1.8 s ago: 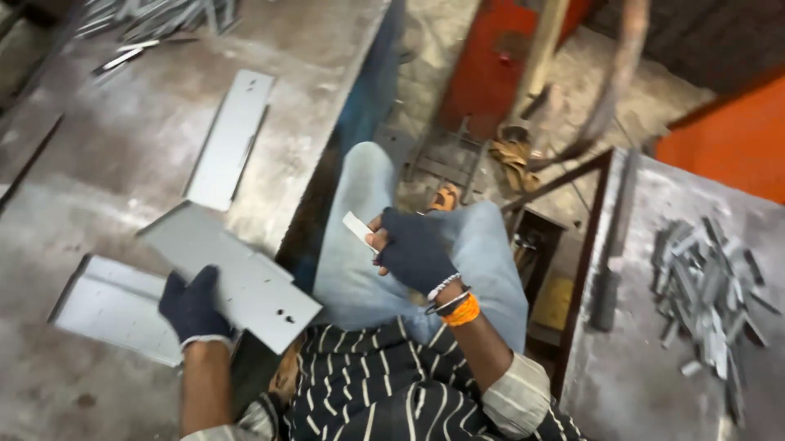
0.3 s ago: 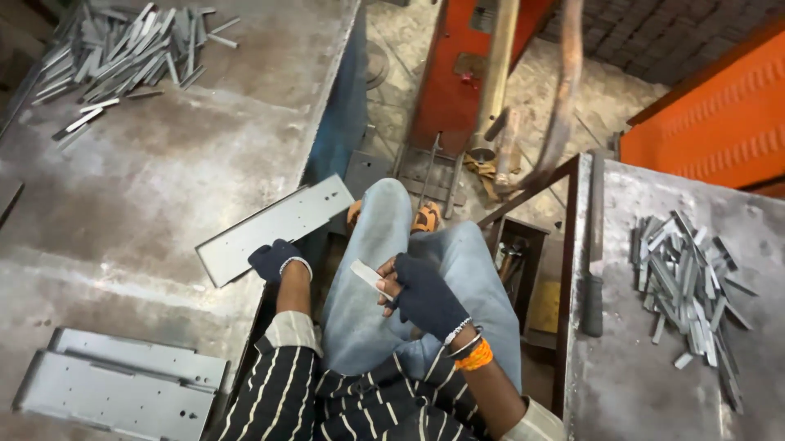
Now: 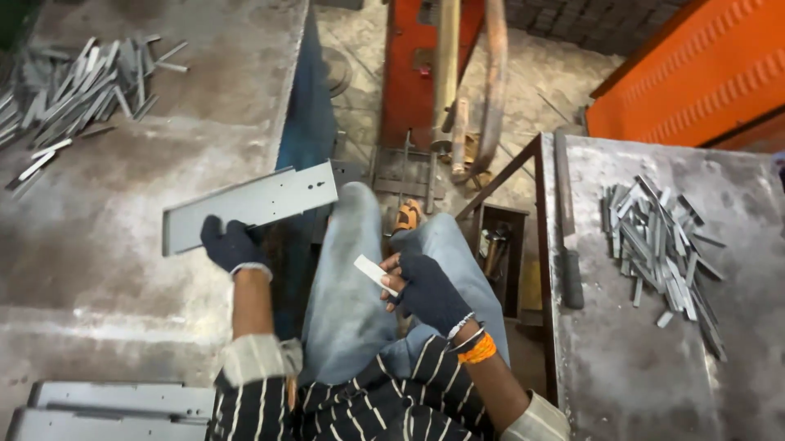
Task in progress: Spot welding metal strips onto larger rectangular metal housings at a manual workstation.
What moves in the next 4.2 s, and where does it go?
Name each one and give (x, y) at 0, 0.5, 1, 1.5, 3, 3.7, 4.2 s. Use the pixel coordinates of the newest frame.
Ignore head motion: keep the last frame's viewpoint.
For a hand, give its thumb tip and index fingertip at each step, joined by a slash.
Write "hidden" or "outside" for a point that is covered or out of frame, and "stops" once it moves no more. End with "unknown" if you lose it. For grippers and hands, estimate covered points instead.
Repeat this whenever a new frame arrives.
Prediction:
gray rectangular metal housing: (250, 208) (396, 227) (476, 264) (487, 263) (438, 248) (459, 218) (459, 231)
flat metal spacer bar: (373, 272) (474, 267) (567, 262) (652, 257) hidden hidden hidden
small narrow metal strip: hidden hidden hidden hidden (474, 217) (500, 173) (496, 190)
left hand: (234, 226)/(207, 220) (380, 211)/(376, 202) (455, 239)/(452, 225) (467, 245)/(465, 229) (437, 251)/(424, 232) (456, 204)/(447, 177) (457, 209)/(450, 182)
right hand: (385, 276)/(382, 273) (543, 262)/(551, 258) (611, 226)/(629, 230) (632, 258)/(640, 259) (478, 248)/(481, 221) (495, 199)/(506, 211) (494, 207)/(504, 220)

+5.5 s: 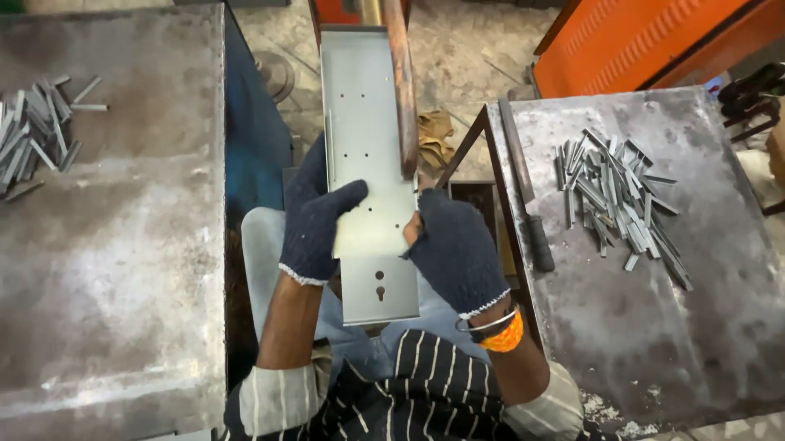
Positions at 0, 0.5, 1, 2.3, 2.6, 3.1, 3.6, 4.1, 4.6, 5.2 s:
gray rectangular metal housing: (370, 175) (370, 192) (350, 231) outside stops
gray rectangular metal housing: hidden hidden (39, 310) (39, 310) (39, 310) (64, 299) (145, 284) (147, 268) (208, 265) (313, 260)
flat metal spacer bar: hidden hidden hidden (267, 341) (278, 329) (292, 303) (302, 292) (314, 286) (383, 248) (493, 218)
small narrow metal strip: (415, 184) (410, 186) (391, 233) hidden hidden hidden hidden hidden hidden hidden
left hand: (363, 190)/(343, 130) (361, 212)/(343, 155) (329, 227)/(329, 196) outside outside (163, 264)/(133, 275) (168, 289)/(150, 313) (165, 270)/(154, 275) (204, 247)/(212, 237) (301, 236)/(306, 224)
right hand: (408, 230)/(422, 225) (414, 253)/(420, 212) (396, 276)/(396, 241) (271, 347)/(279, 339) (279, 338)/(284, 328) (295, 310)/(295, 304) (306, 296)/(307, 287) (318, 289)/(317, 280) (393, 251)/(389, 244) (563, 214)/(577, 216)

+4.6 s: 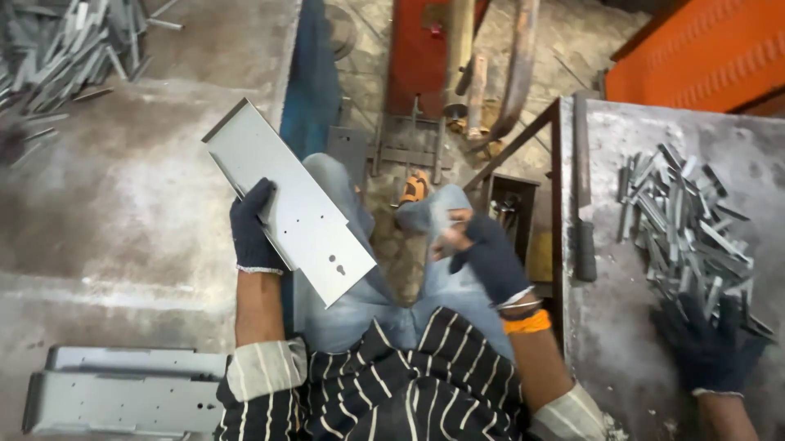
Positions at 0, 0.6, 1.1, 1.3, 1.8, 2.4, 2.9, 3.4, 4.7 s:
gray rectangular metal housing: (290, 202) (403, 220) (497, 244) (508, 247) (456, 235) (431, 234) (443, 224) (474, 194) (475, 141)
flat metal spacer bar: (440, 227) (550, 221) (607, 217) (605, 206) (467, 224) hidden hidden hidden hidden
small narrow metal strip: hidden hidden hidden hidden hidden (445, 197) (465, 196) (498, 154) (503, 148)
left hand: (263, 187)/(271, 179) (361, 196)/(366, 185) (438, 221)/(441, 209) (449, 227)/(453, 219) (426, 227)/(430, 220) (410, 228)/(407, 218) (423, 220)/(415, 203) (454, 180)/(443, 144) (455, 117)/(453, 93)
right hand: (451, 232)/(447, 223) (622, 233)/(637, 239) (622, 218)/(630, 233) (610, 216)/(606, 214) (452, 233)/(468, 225) (457, 218)/(476, 198) (468, 227)/(473, 191) (494, 188)/(504, 192) (492, 188)/(508, 181)

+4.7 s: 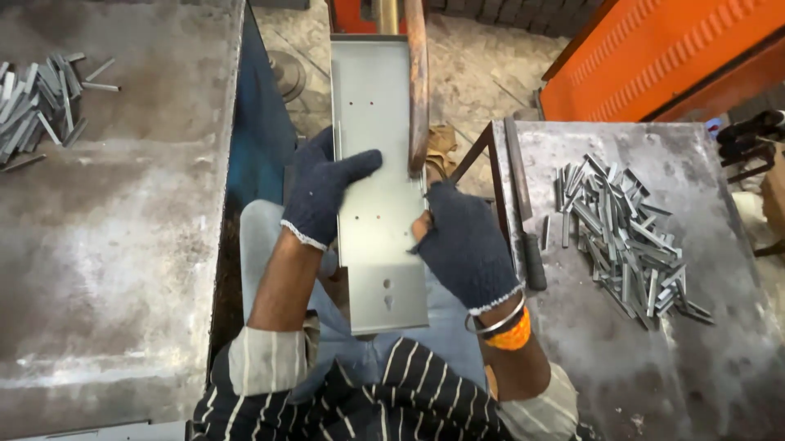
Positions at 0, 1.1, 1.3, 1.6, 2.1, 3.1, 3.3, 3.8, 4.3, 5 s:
gray rectangular metal housing: (379, 184) (296, 235) (181, 324) outside outside outside outside outside outside hidden
gray rectangular metal housing: hidden (102, 272) (102, 272) (102, 272) (102, 272) (185, 270) (175, 278) (159, 267) (201, 213) (393, 252)
flat metal spacer bar: hidden (345, 208) (273, 283) (239, 335) (246, 336) (273, 305) (276, 301) (286, 281) (398, 250) (555, 219)
left hand: (374, 157)/(372, 135) (294, 210)/(277, 185) (194, 290)/(178, 278) (80, 434)/(82, 437) outside (192, 278)/(188, 292) (182, 289)/(168, 319) (151, 274)/(154, 276) (176, 203)/(186, 192) (371, 228)/(374, 220)
right hand: (418, 219)/(431, 210) (351, 225)/(372, 230) (290, 293)/(307, 288) (250, 337)/(254, 332) (253, 339)/(259, 332) (280, 308)/(284, 305) (283, 304)/(286, 301) (293, 284)/(297, 283) (396, 247)/(391, 242) (556, 225)/(573, 234)

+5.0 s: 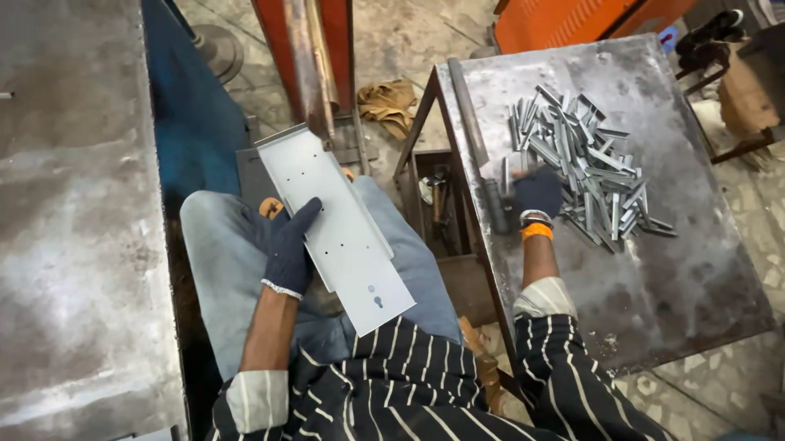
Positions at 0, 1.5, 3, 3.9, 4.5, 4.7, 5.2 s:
gray rectangular metal housing: (336, 229) (308, 224) (286, 203) (277, 147) (271, 195) (274, 180) (214, 217)
small narrow metal strip: hidden hidden (347, 160) (350, 146) (347, 180) (350, 161) (302, 182)
left hand: (315, 206)/(319, 197) (330, 220)/(324, 208) (314, 196)/(310, 179) (294, 128)/(296, 113) (297, 161)/(297, 137) (298, 159)/(302, 140) (254, 198)/(255, 181)
right hand: (518, 172)/(535, 178) (353, 217)/(355, 202) (347, 177)/(360, 188) (354, 189)/(364, 186) (356, 226)/(359, 213) (359, 224)/(367, 222) (296, 222)/(325, 227)

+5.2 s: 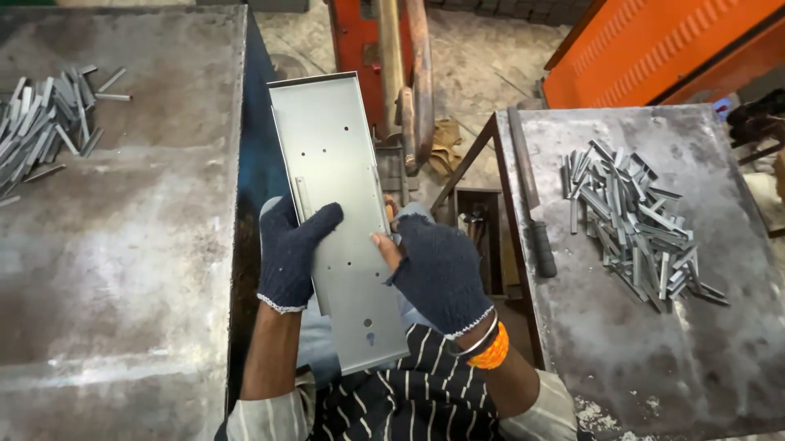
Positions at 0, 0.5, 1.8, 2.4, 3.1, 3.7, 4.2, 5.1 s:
gray rectangular metal housing: (339, 222) (280, 205) outside outside hidden hidden hidden hidden
flat metal spacer bar: hidden hidden (264, 319) (432, 229) (536, 230) (546, 200) (563, 202) (563, 202)
long metal file with black handle: (530, 192) (530, 192) (530, 192) (530, 192) (530, 192) (528, 182) (492, 191) (429, 244)
left hand: (336, 211)/(336, 197) (300, 209)/(289, 193) outside (240, 258)/(238, 252) (463, 239)/(465, 235) (441, 233)/(444, 230) (376, 130)/(375, 121) (406, 91)/(427, 95)
right hand: (373, 236)/(396, 245) (370, 265)/(384, 266) (278, 329)/(286, 329) (430, 237)/(430, 238) (519, 232)/(541, 231) (530, 211)/(542, 212) (497, 216)/(478, 207) (428, 236)/(402, 244)

